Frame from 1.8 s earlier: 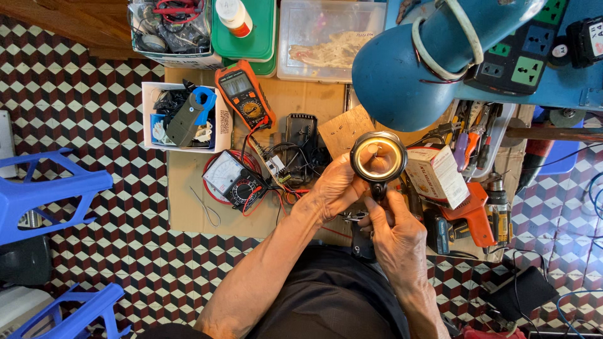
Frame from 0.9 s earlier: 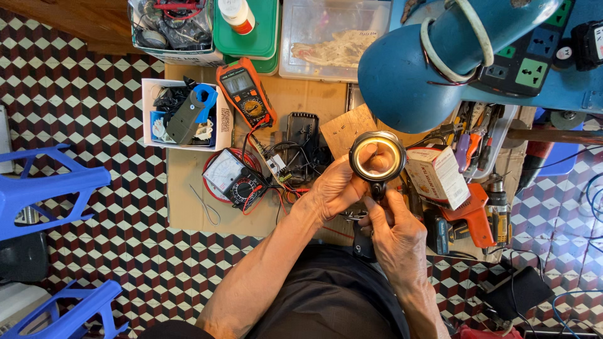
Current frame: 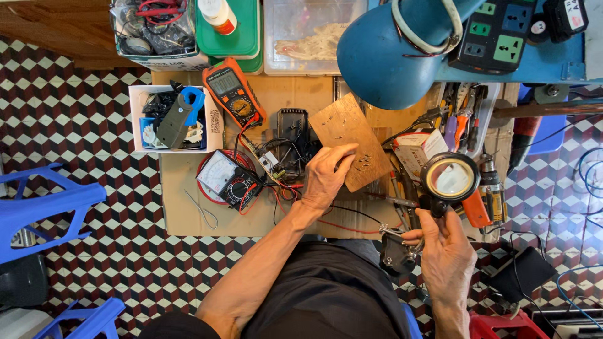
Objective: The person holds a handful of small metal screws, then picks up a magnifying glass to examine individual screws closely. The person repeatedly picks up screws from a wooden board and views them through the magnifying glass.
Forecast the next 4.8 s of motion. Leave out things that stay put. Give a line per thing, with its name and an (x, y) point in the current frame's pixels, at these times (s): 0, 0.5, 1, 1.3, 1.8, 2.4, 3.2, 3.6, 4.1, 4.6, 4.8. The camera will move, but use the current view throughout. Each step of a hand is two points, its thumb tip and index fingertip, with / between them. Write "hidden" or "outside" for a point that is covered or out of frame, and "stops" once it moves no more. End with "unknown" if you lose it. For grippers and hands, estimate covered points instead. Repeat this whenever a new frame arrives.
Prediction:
black magnifying glass with clip stand: (449, 181) (437, 196) (438, 191) (439, 183) (437, 182) (424, 172) (378, 147) (375, 145) stops
left hand: (352, 158)/(353, 146) (340, 166)/(340, 156) (358, 171)/(359, 165) (351, 168)/(353, 161) (362, 170)/(361, 164) (345, 151)/(353, 142) (363, 145)/(372, 138) (363, 144)/(373, 137) (363, 141)/(371, 129) stops
right hand: (424, 215)/(421, 208) (413, 227)/(409, 220) (415, 223)/(412, 217) (417, 215)/(412, 211) (415, 215)/(411, 211) (404, 209)/(403, 203) (370, 190)/(371, 174) (366, 186)/(366, 169) stops

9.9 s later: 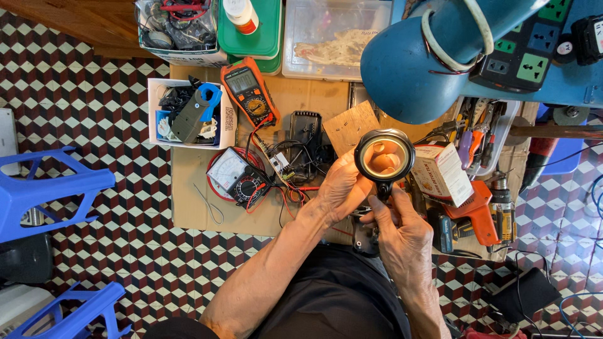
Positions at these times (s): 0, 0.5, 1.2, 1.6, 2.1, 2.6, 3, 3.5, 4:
black magnifying glass with clip stand: (384, 159) (383, 158) (383, 158) (382, 160) (382, 159) (382, 161) (380, 164) (380, 167) (449, 199)
left hand: (372, 151)/(383, 140) (372, 152)/(382, 139) (370, 150)/(381, 140) (369, 148)/(381, 140) (368, 148)/(379, 143) (370, 151)/(380, 143) (372, 159)/(377, 148) (366, 162)/(372, 149) (341, 165)/(340, 152)
right hand: (374, 202)/(376, 184) (374, 201)/(375, 185) (373, 199)/(374, 182) (371, 201)/(374, 182) (371, 201)/(373, 184) (372, 202)/(373, 185) (370, 205)/(373, 186) (372, 209)/(373, 191) (424, 232)/(426, 218)

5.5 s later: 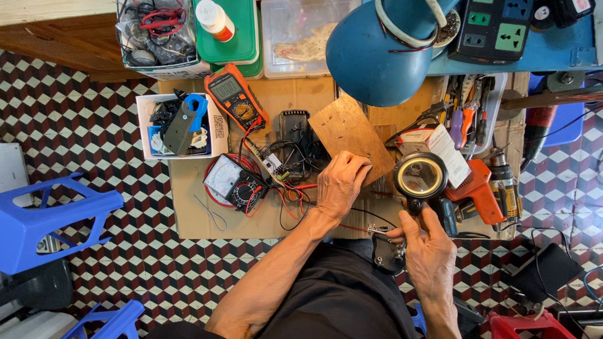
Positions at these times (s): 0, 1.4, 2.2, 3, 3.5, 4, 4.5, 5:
black magnifying glass with clip stand: (419, 180) (364, 146) (366, 144) (369, 143) (430, 165) (399, 145) (364, 139) (360, 137)
left hand: (369, 168)/(365, 163) (361, 143)/(354, 126) (361, 139)/(356, 124) (364, 141)/(360, 126) (369, 174)/(376, 171) (348, 129)/(357, 123) (349, 138)/(354, 132) (342, 133)/(351, 127)
right hand: (403, 215)/(404, 204) (360, 189)/(358, 176) (360, 187)/(360, 183) (363, 186)/(365, 172) (411, 204)/(410, 189) (385, 192)/(383, 175) (360, 184)/(361, 166) (356, 181)/(360, 160)

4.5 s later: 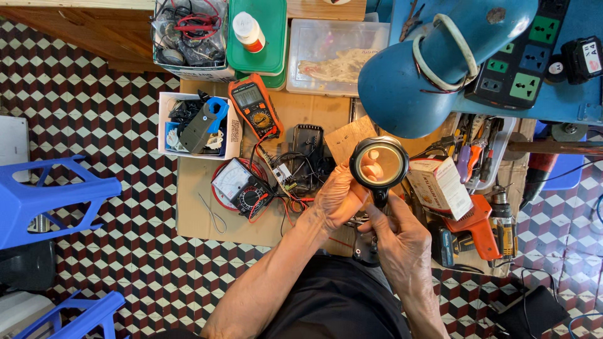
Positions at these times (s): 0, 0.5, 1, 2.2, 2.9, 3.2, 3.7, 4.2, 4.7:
left hand: (363, 163)/(368, 158) (356, 156)/(365, 152) stops

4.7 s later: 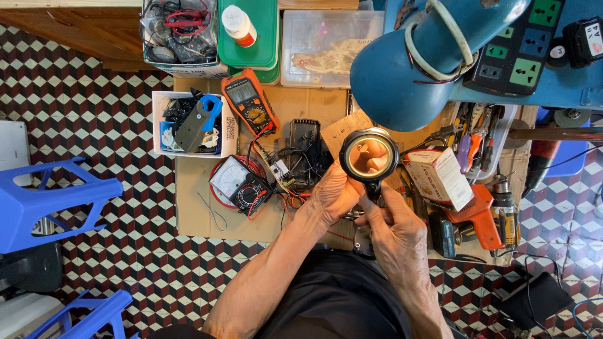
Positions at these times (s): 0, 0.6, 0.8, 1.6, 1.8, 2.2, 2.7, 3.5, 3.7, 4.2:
black magnifying glass with clip stand: (368, 159) (367, 160) (367, 160) (367, 160) (368, 160) (369, 163) (368, 163) (571, 255) (601, 234) (511, 124)
small metal screw: (362, 152) (365, 153) (365, 153) (366, 151) (368, 151) (368, 153) (367, 153) (350, 158) (352, 164) (326, 178)
left hand: (354, 149)/(368, 142) (352, 149)/(364, 144) (352, 150)/(364, 144) (354, 148)/(367, 141) (356, 149)/(370, 144) (357, 152)/(371, 145) (355, 153)/(367, 144) (340, 164)/(350, 155) (341, 168)/(352, 161) (320, 188)/(321, 177)
right hand: (364, 201)/(369, 183) (363, 202)/(368, 183) (363, 202)/(367, 184) (363, 202)/(366, 185) (364, 203)/(367, 186) (365, 205)/(369, 187) (364, 204)/(368, 186) (513, 272)/(508, 265) (525, 249)/(525, 240) (462, 140)/(465, 136)

